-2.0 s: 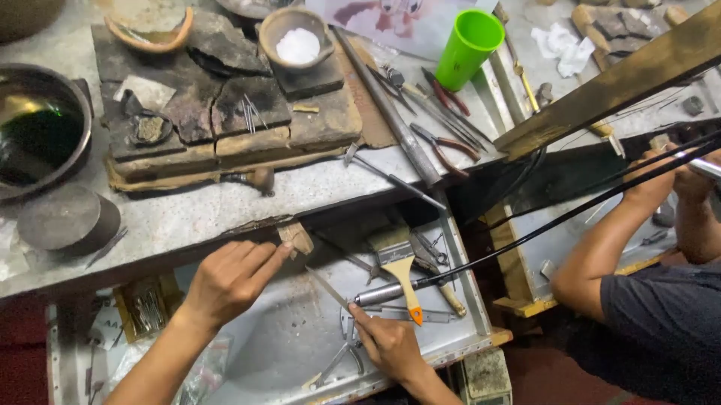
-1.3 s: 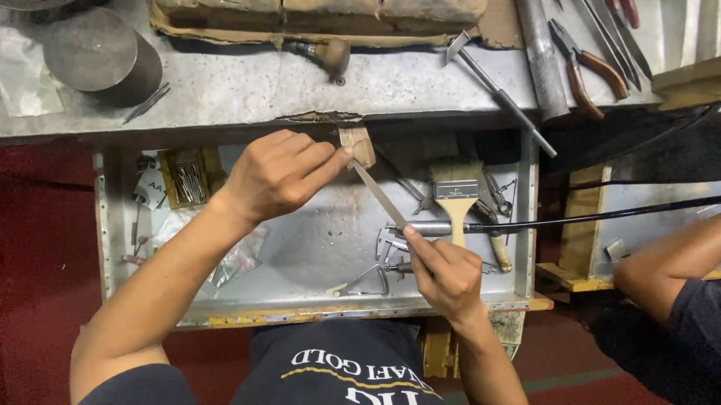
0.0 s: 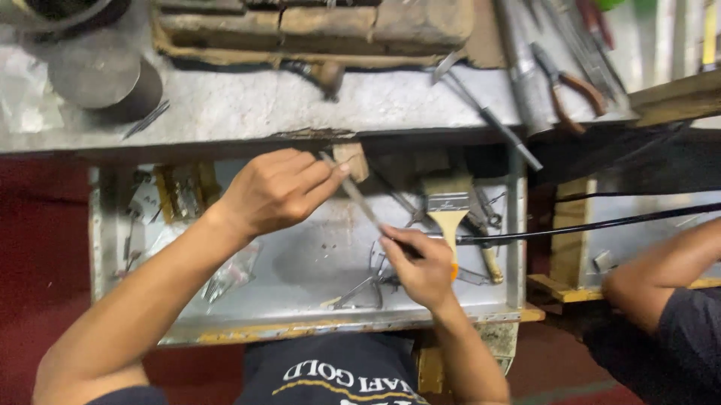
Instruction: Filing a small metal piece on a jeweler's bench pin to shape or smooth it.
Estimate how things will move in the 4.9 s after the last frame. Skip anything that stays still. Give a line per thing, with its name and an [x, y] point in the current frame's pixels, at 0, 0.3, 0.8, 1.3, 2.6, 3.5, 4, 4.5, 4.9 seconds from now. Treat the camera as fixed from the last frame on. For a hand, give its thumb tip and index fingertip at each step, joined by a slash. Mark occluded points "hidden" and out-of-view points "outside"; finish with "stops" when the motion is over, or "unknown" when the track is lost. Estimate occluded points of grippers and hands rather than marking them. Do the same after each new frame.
flat metal hand file: [367, 210] [376, 221] [413, 216] [381, 218] [380, 209] [378, 218] [378, 227] [375, 212] [369, 207]
left hand: [339, 172]/[338, 173] [318, 171]/[329, 175] [376, 151]/[374, 162] [336, 170]/[351, 172] [355, 166]/[355, 171] [346, 167]/[347, 172] [345, 167]/[340, 174] [347, 167]/[344, 172] [343, 167]/[347, 170]
right hand: [384, 239]/[385, 231] [395, 245]/[393, 236] [430, 250]/[430, 232] [399, 251]/[399, 235] [400, 239]/[397, 233] [400, 249]/[395, 242] [400, 263]/[397, 250] [396, 242]/[392, 236] [392, 239]/[388, 232]

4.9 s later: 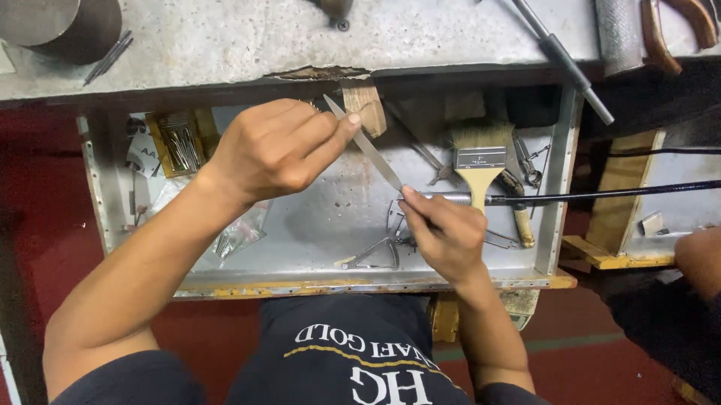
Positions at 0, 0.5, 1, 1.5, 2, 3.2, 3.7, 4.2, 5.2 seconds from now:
flat metal hand file: [381, 164] [395, 186] [387, 167] [392, 184] [379, 172] [383, 168] [383, 181] [388, 170] [382, 162]
right hand: [406, 200]/[401, 192] [418, 226]/[416, 216] [414, 201]/[409, 196] [414, 222]/[413, 210] [402, 213]/[401, 200] [409, 205]/[402, 195] [403, 222]/[403, 209] [412, 202]/[409, 198] [405, 195]/[407, 187]

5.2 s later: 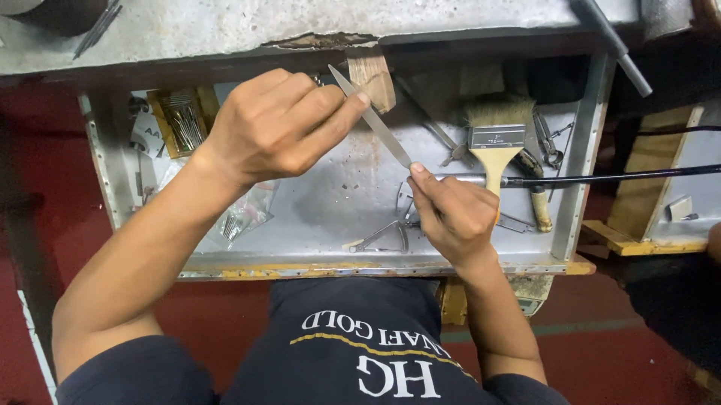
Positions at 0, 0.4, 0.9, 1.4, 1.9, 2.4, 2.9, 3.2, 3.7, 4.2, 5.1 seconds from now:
flat metal hand file: [390, 141] [380, 139] [406, 166] [381, 139] [410, 167] [385, 139] [413, 161] [404, 154] [384, 145] [399, 164] [391, 140]
right hand: [414, 176]/[416, 168] [405, 180]/[407, 168] [427, 202]/[431, 195] [404, 177]/[409, 166] [440, 199]/[435, 196] [409, 177]/[412, 166] [444, 195]/[439, 191] [432, 181]/[428, 178] [407, 184]/[412, 170] [423, 210]/[427, 189] [419, 176]/[418, 167]

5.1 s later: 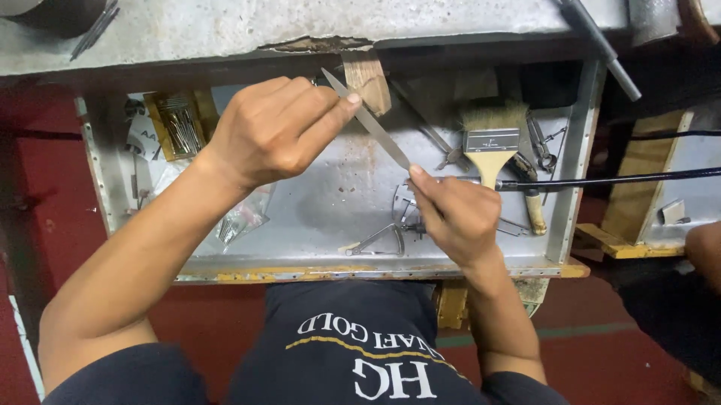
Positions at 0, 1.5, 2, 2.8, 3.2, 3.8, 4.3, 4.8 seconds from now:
flat metal hand file: [388, 143] [390, 154] [381, 140] [397, 171] [381, 148] [391, 155] stops
right hand: [415, 179]/[415, 170] [408, 196]/[417, 180] [417, 179]/[411, 172] [425, 212]/[421, 196] [406, 189]/[403, 176] [419, 195]/[412, 187] [428, 187]/[419, 180] [424, 197]/[418, 188]

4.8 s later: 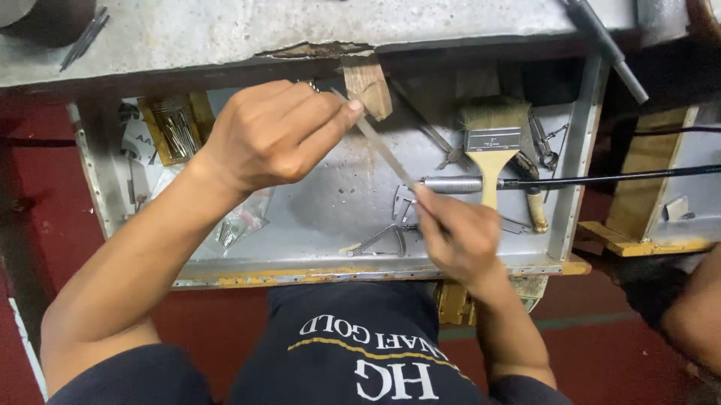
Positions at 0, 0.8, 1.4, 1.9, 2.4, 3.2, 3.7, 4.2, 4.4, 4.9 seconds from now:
flat metal hand file: [392, 161] [386, 144] [388, 148] [409, 169] [381, 158] [403, 177] [401, 163] [396, 165] [393, 163] [379, 143]
left hand: [354, 104]/[345, 113] [352, 101]/[344, 113] [351, 100]/[343, 112] [352, 100]/[344, 114] [350, 104]/[337, 113] [349, 105]/[344, 114] [355, 106]/[329, 126] [356, 105]/[338, 115] [351, 106]/[346, 108] [349, 105]/[352, 107]
right hand: [424, 201]/[418, 192] [418, 174]/[412, 173] [413, 182]/[408, 174] [440, 202]/[433, 198] [412, 194]/[407, 187] [436, 217]/[428, 205] [442, 202]/[428, 191] [422, 211]/[423, 191] [419, 210]/[422, 190] [411, 186]/[410, 173]

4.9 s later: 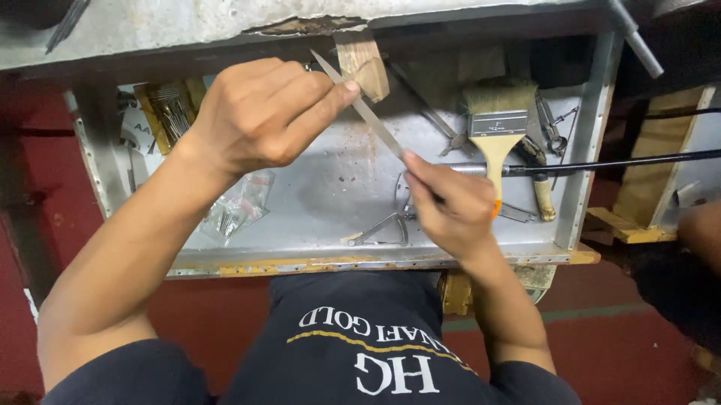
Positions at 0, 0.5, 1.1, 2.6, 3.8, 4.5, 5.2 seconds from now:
flat metal hand file: [379, 127] [396, 152] [395, 136] [405, 143] [399, 159] [400, 147] [384, 134]
left hand: [344, 84]/[347, 87] [350, 84]/[333, 96] [341, 81]/[344, 84] [347, 82]/[344, 85] [348, 83]/[335, 92] [342, 79]/[345, 86] [348, 87]/[348, 88]
right hand: [412, 171]/[411, 157] [424, 199]/[425, 178] [433, 169]/[426, 163] [447, 177]/[436, 174] [427, 207]/[428, 179] [432, 182]/[431, 174] [417, 181]/[417, 164]

